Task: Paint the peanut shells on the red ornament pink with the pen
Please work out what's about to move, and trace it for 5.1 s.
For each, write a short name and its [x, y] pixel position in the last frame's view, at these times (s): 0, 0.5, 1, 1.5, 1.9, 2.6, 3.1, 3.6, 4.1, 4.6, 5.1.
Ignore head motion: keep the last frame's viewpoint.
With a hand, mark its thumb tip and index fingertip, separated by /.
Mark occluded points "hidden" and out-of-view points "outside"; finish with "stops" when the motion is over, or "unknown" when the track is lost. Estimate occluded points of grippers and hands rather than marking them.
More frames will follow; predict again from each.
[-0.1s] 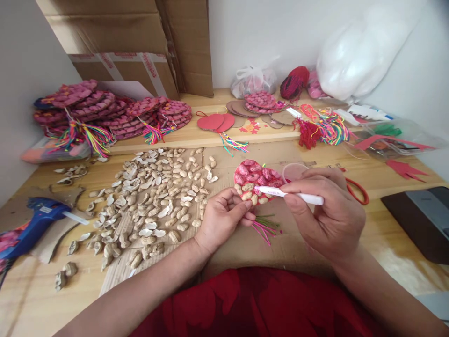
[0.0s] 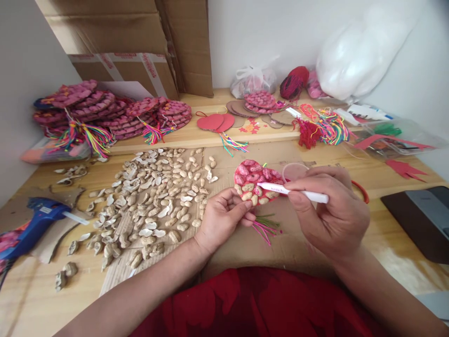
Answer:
white paint pen with pink tip: [293, 192] [285, 202] [290, 196] [299, 192] [296, 191] [300, 193] [298, 193] [301, 193] [297, 195] [294, 194] [298, 197]
right hand: [290, 193]/[287, 188] [280, 204]/[278, 199] [288, 197]/[285, 195] [296, 190]/[293, 188] [295, 190]/[293, 189] [297, 194]/[296, 191] [296, 194]/[295, 191] [299, 195]/[297, 192] [296, 198]/[293, 196] stops

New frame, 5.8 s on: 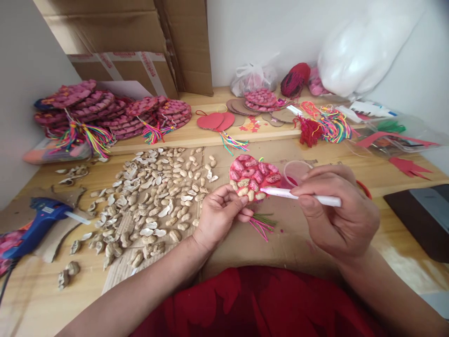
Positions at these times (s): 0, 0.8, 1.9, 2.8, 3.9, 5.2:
white paint pen with pink tip: [300, 196] [288, 199] [306, 174] [305, 191] [300, 191] [293, 199]
right hand: [297, 195]/[295, 195] [287, 201]/[284, 200] [303, 171]/[304, 169] [306, 193]/[302, 188] [301, 193]/[297, 189] [291, 200]/[289, 196]

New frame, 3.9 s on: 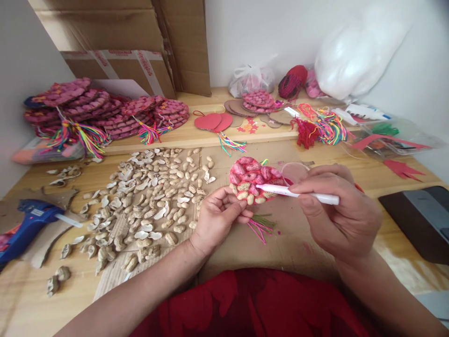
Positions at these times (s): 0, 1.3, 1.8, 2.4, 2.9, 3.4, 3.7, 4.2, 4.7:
white paint pen with pink tip: [297, 194] [291, 201] [290, 199] [286, 200] [295, 193] [294, 192] [297, 192] [296, 190] [286, 199]
right hand: [298, 196]/[295, 191] [289, 202]/[286, 199] [288, 200]/[286, 198] [286, 201]/[284, 198] [293, 194]/[290, 190] [294, 193]/[290, 188] [297, 192]/[292, 189] [295, 191]/[293, 187] [285, 201]/[282, 198]

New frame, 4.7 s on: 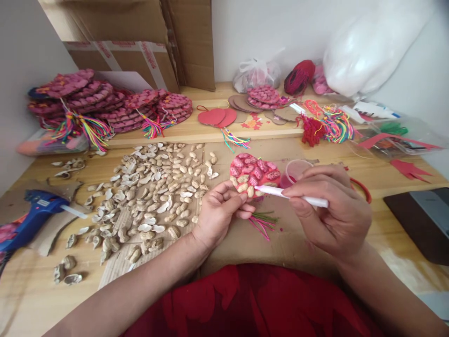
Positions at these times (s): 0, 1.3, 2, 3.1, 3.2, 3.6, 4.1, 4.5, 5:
red ornament with peanut shells: [255, 175] [253, 174] [253, 173] [255, 169] [252, 170] [251, 168] [248, 169] stops
white paint pen with pink tip: [291, 196] [292, 197] [289, 198] [284, 199] [293, 197] [292, 185] [273, 178] [340, 166] [333, 176]
left hand: [253, 193]/[245, 189] [253, 194]/[244, 186] [254, 194]/[244, 184] [250, 192]/[241, 178] [249, 192]/[241, 178] [249, 190]/[241, 178] [247, 189]/[239, 177] [242, 186]/[233, 177] [242, 185]/[232, 178]
right hand: [290, 197]/[287, 194] [290, 197]/[288, 195] [288, 200]/[286, 196] [281, 202]/[281, 198] [286, 199]/[287, 196] [289, 185]/[285, 181] [272, 177]/[270, 176] [337, 168]/[338, 159] [326, 180]/[323, 164]

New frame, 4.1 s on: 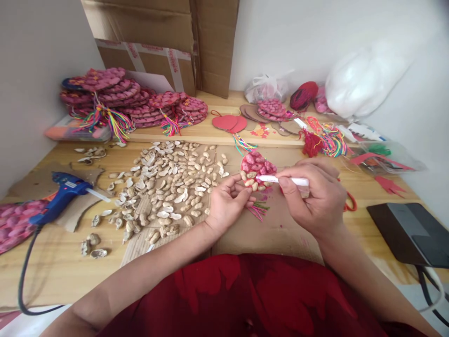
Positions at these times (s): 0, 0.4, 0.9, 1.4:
white paint pen with pink tip: [282, 180] [334, 175] [328, 183] [308, 181]
right hand: [281, 179]/[279, 178] [332, 176]/[333, 170] [322, 186]/[320, 173] [304, 192]/[304, 177]

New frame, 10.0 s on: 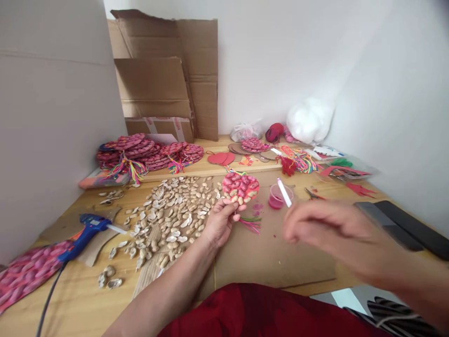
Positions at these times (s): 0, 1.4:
red ornament with peanut shells: [240, 188] [249, 197]
left hand: [242, 203]/[233, 204] [252, 212]/[246, 202]
right hand: [285, 229]/[285, 243] [262, 199]/[259, 205]

